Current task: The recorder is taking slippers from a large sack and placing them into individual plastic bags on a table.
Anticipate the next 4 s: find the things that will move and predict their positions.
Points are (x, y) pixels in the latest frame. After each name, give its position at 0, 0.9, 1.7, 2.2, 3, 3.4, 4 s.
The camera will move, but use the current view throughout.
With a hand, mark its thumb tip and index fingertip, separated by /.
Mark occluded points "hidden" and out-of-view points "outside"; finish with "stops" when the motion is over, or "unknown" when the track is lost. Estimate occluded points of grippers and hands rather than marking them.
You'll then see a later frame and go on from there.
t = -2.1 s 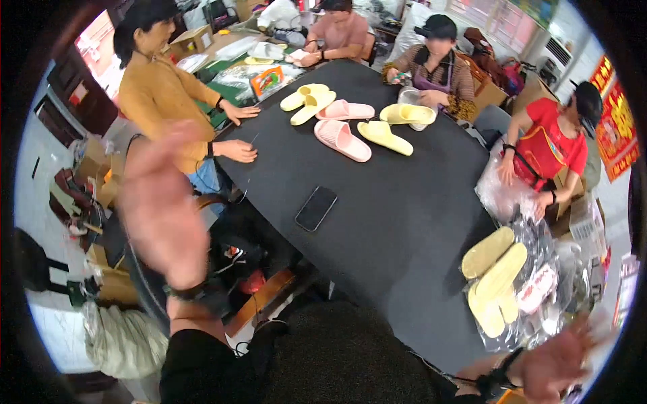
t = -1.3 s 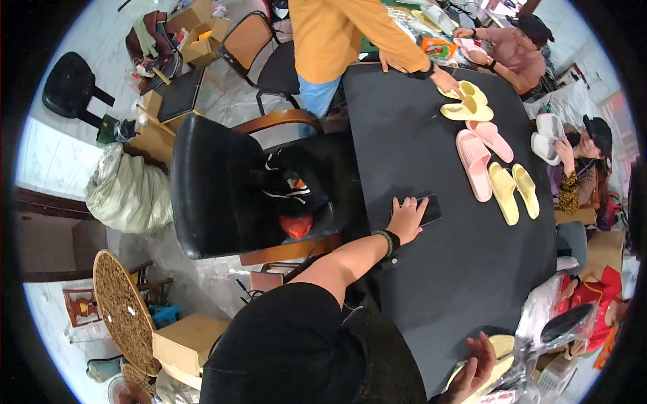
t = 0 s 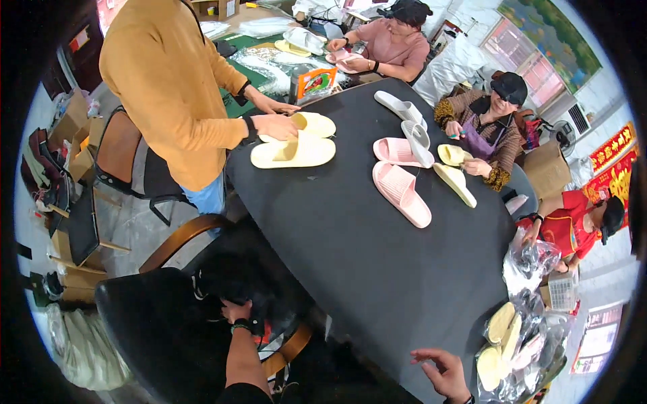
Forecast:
left hand: (249, 303)/(219, 300) (216, 293)/(201, 283) unknown
right hand: (424, 366)/(417, 354) (435, 370)/(432, 356) outside/(493, 398) outside outside outside outside

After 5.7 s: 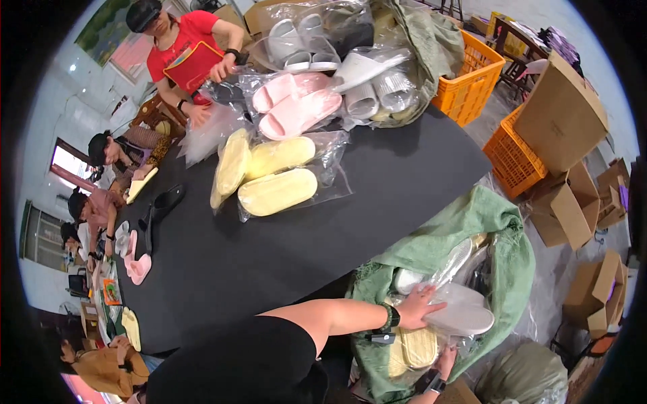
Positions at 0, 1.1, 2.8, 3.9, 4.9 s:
bundle of bagged white, grey and yellow slippers: (443, 321) (202, 174) (219, 195) stops
bundle of bagged yellow and white slippers: hidden hidden (453, 268) (443, 312) (509, 340)
pair of black slippers: hidden hidden (453, 315) (438, 269) (467, 293)
clear plastic bag: hidden hidden (453, 315) (439, 271) (470, 295)
left hand: (425, 325)/(449, 305) (205, 219)/(194, 187) (425, 275)/(430, 253) (447, 270)/(440, 262) (448, 331)/(453, 325)

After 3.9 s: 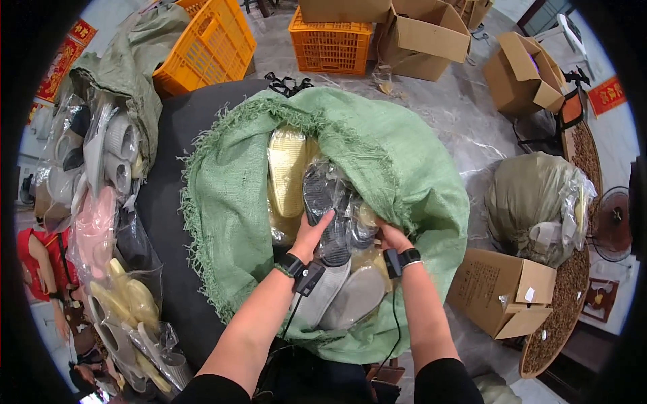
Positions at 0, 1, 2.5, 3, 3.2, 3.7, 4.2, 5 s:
bundle of bagged yellow and white slippers: (369, 247) (437, 278) (173, 276) (170, 299) (169, 296) (154, 297) (142, 365) (142, 365)
pair of black slippers: (334, 207) (352, 235) (108, 303) (105, 317) (105, 344) outside outside outside
clear plastic bag: (336, 207) (357, 234) (107, 301) (103, 316) (103, 342) outside outside outside
left hand: (327, 214)/(319, 208) (339, 335)/(347, 312) (117, 338)/(123, 344) (112, 344)/(117, 336) (109, 367)/(109, 358) outside outside outside
right hand: (369, 218)/(365, 219) (438, 294)/(395, 273) (151, 247)/(163, 260) (153, 307)/(148, 276) (187, 318)/(153, 290) (190, 317)/(152, 295) (198, 402)/(190, 394) outside/(213, 402)

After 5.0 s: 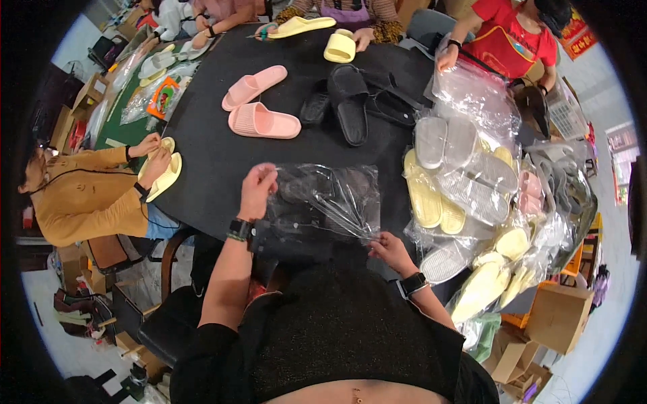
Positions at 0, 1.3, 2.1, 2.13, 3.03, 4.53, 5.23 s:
pair of black slippers: (315, 202) (313, 204) (324, 213) (324, 213) (335, 217) (344, 217) (207, 158)
clear plastic bag: (318, 204) (315, 210) (324, 216) (324, 216) (329, 216) (333, 217) (322, 214)
left hand: (271, 175)/(271, 169) (256, 220)/(255, 223) (256, 186)/(263, 186) (255, 186)/(262, 186) (296, 194)/(290, 194) (330, 218)/(338, 210) (189, 177)/(187, 170)
right hand: (371, 243)/(372, 242) (377, 267)/(377, 272) (390, 206)/(395, 200) (391, 209)/(398, 200) (373, 257)/(393, 205) (374, 265)/(387, 215) (368, 264)/(385, 218)

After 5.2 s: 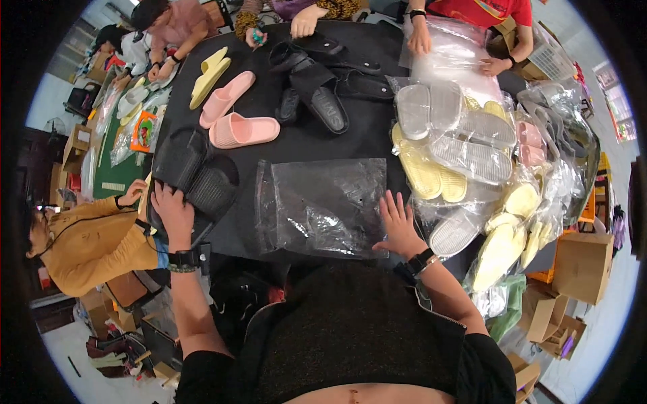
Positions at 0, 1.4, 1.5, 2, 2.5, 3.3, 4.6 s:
pair of black slippers: (194, 180) (358, 193) (352, 192) (236, 217) (235, 233) (184, 145) (238, 79)
clear plastic bag: (321, 208) (311, 209) (308, 210) (321, 207) stops
left hand: (182, 202)/(178, 196) (352, 200)/(352, 194) (349, 202)/(348, 196) (233, 237)/(229, 233) (237, 242)/(232, 240) (182, 157)/(177, 156) (259, 247)/(256, 246)
right hand: (377, 249)/(384, 199) (374, 262)/(380, 216) (375, 262)/(381, 216) (377, 259)/(383, 209) (379, 258)/(385, 207) unknown

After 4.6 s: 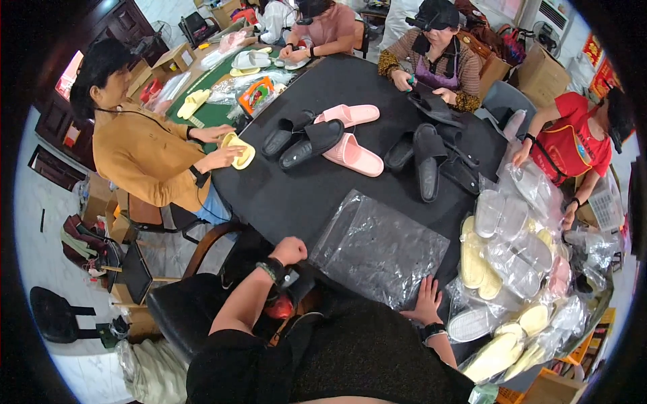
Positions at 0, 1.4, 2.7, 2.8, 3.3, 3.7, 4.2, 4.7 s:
pink slipper: (354, 156) (357, 148) (376, 138) stops
black slipper: (428, 162) (428, 162) (426, 121) (392, 106) (272, 160) (302, 159) stops
white slipper: hidden hidden hidden hidden hidden (500, 151) (500, 151) (448, 146)
left hand: (305, 255)/(303, 254) (337, 143)/(329, 130) (407, 128)/(396, 117) (368, 100)/(354, 93) (252, 158)/(256, 165) (404, 145)/(407, 142) (422, 134)/(421, 137) (447, 179)/(429, 146)

